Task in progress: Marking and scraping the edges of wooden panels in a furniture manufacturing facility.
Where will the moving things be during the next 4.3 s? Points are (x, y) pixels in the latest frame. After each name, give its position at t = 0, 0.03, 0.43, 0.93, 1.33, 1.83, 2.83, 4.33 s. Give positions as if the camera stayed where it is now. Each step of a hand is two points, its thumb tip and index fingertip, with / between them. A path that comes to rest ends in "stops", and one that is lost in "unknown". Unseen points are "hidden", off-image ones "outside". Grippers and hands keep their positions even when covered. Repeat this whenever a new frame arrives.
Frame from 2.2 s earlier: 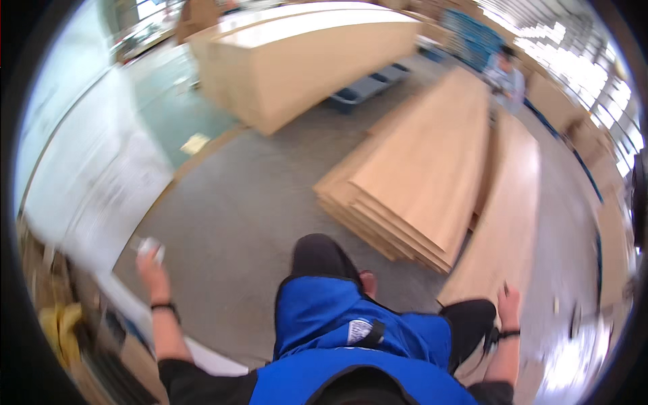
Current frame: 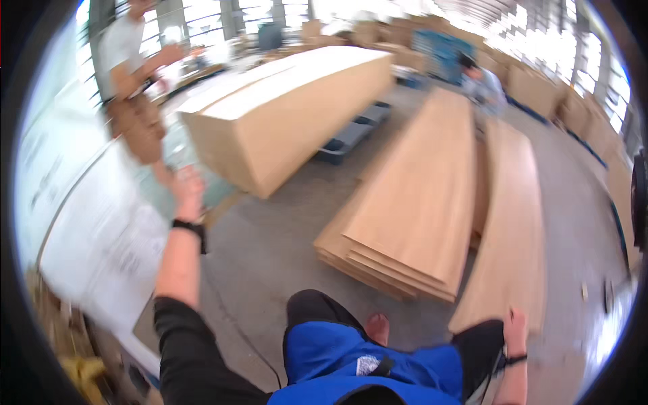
white marker pen: (174, 172) (177, 171) (155, 92) (392, 213) (465, 287) (436, 320) (545, 329) (504, 365)
small metal scraper blade: (511, 313) (510, 312) (514, 311) (521, 356) (522, 376) (513, 373) (539, 346) hidden
left hand: (177, 176)/(176, 171) (193, 169)/(190, 163) (171, 93)/(162, 90) (412, 209)/(407, 226) (476, 288)/(475, 293) (446, 322)/(442, 309) (556, 333)/(558, 309) (447, 327)/(440, 322)
right hand: (504, 309)/(507, 311) (507, 313)/(509, 316) (514, 310)/(512, 315) (518, 351)/(514, 355) (520, 372)/(517, 374) (513, 366)/(506, 368) (533, 344)/(532, 334) (503, 362)/(505, 361)

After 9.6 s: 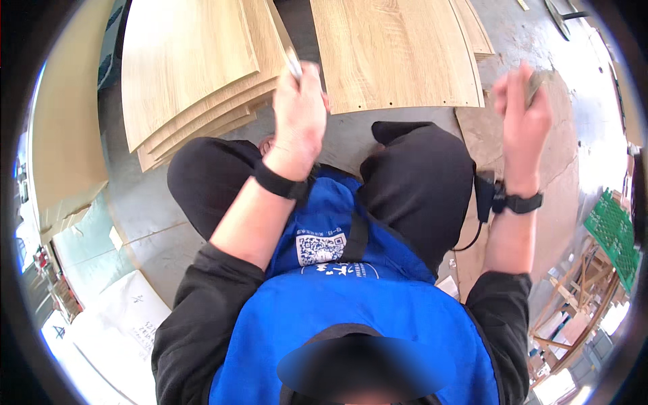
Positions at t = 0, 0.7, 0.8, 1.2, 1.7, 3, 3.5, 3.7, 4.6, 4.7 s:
white marker pen: (294, 65) (289, 109) (287, 107) (306, 102) (299, 105) (312, 103) stops
small metal scraper blade: (533, 89) (480, 150) (478, 147) (462, 125) (470, 113) (445, 112) (460, 111) (465, 109) (458, 122) (470, 111)
left hand: (308, 66)/(313, 75) (307, 109)/(301, 110) (305, 107)/(301, 110) (318, 103)/(310, 111) (314, 99)/(310, 114) (327, 100)/(325, 111) (325, 100)/(322, 111) stops
right hand: (505, 77)/(502, 71) (471, 152)/(477, 143) (469, 149)/(475, 140) (457, 136)/(466, 124) (467, 117)/(472, 109) (451, 116)/(451, 117) (455, 119)/(457, 114) (462, 113)/(463, 102) (456, 128)/(461, 120) (461, 122)/(466, 114)

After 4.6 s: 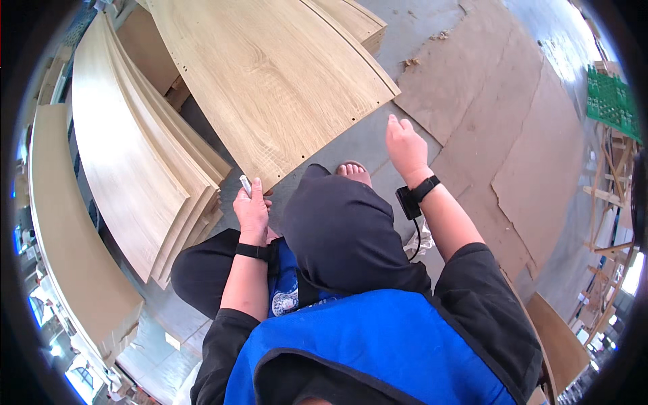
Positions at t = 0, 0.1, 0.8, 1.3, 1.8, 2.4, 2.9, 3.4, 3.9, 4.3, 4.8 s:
small metal scraper blade: (391, 118) (396, 100) (386, 116) (366, 116) (396, 102) (340, 144) (395, 103) (373, 130) (347, 154) (421, 93) (404, 82)
right hand: (392, 126)/(393, 114) (393, 118)/(395, 105) (386, 127)/(391, 115) (370, 127)/(369, 124) (385, 117)/(386, 103) (350, 155)/(347, 145) (388, 105)/(402, 101) (357, 126)/(382, 110) (362, 157)/(351, 147) (410, 87)/(412, 85) (397, 78)/(391, 88)

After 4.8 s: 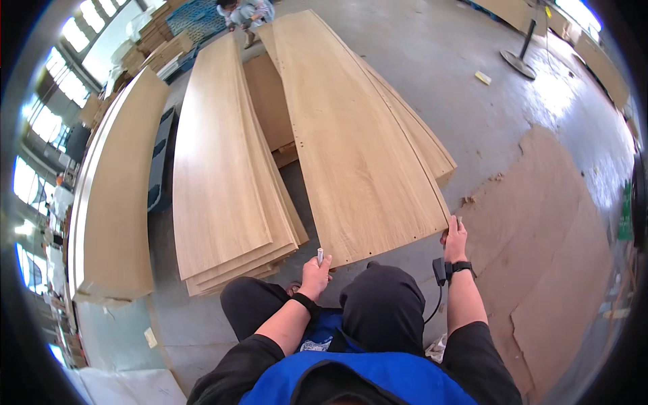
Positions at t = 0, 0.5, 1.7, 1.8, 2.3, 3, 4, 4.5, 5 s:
white marker pen: (320, 257) (328, 253) (330, 254) (330, 254) (330, 254) (331, 253) (331, 255) (333, 250) (315, 257)

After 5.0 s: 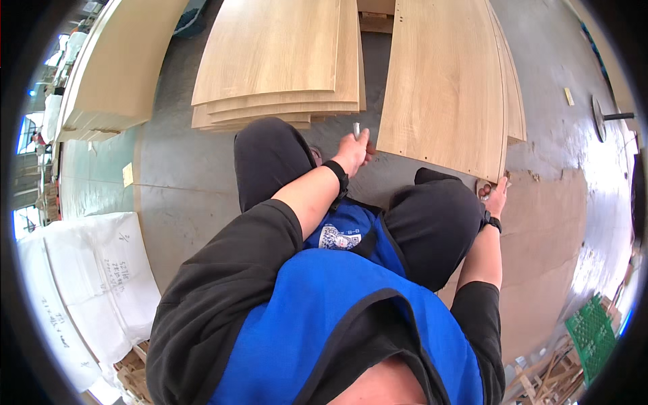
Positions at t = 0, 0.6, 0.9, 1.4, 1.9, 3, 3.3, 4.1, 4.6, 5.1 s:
white marker pen: (356, 131) (371, 134) (360, 130) (375, 133) (361, 134) (360, 152) (364, 146) (370, 140) (368, 141) (364, 133)
long wooden panel with drilled holes: (446, 46) (446, 46) (446, 46) (446, 46) (446, 46) (446, 46) (446, 46) (473, 30) (489, 30) (496, 62)
left hand: (368, 129)/(369, 143) (382, 136)/(374, 145) (369, 135)/(362, 143) (379, 140)/(370, 141) (371, 139)/(359, 145) (374, 153)/(376, 151) (377, 151)/(379, 151) (379, 143)/(373, 141) stops

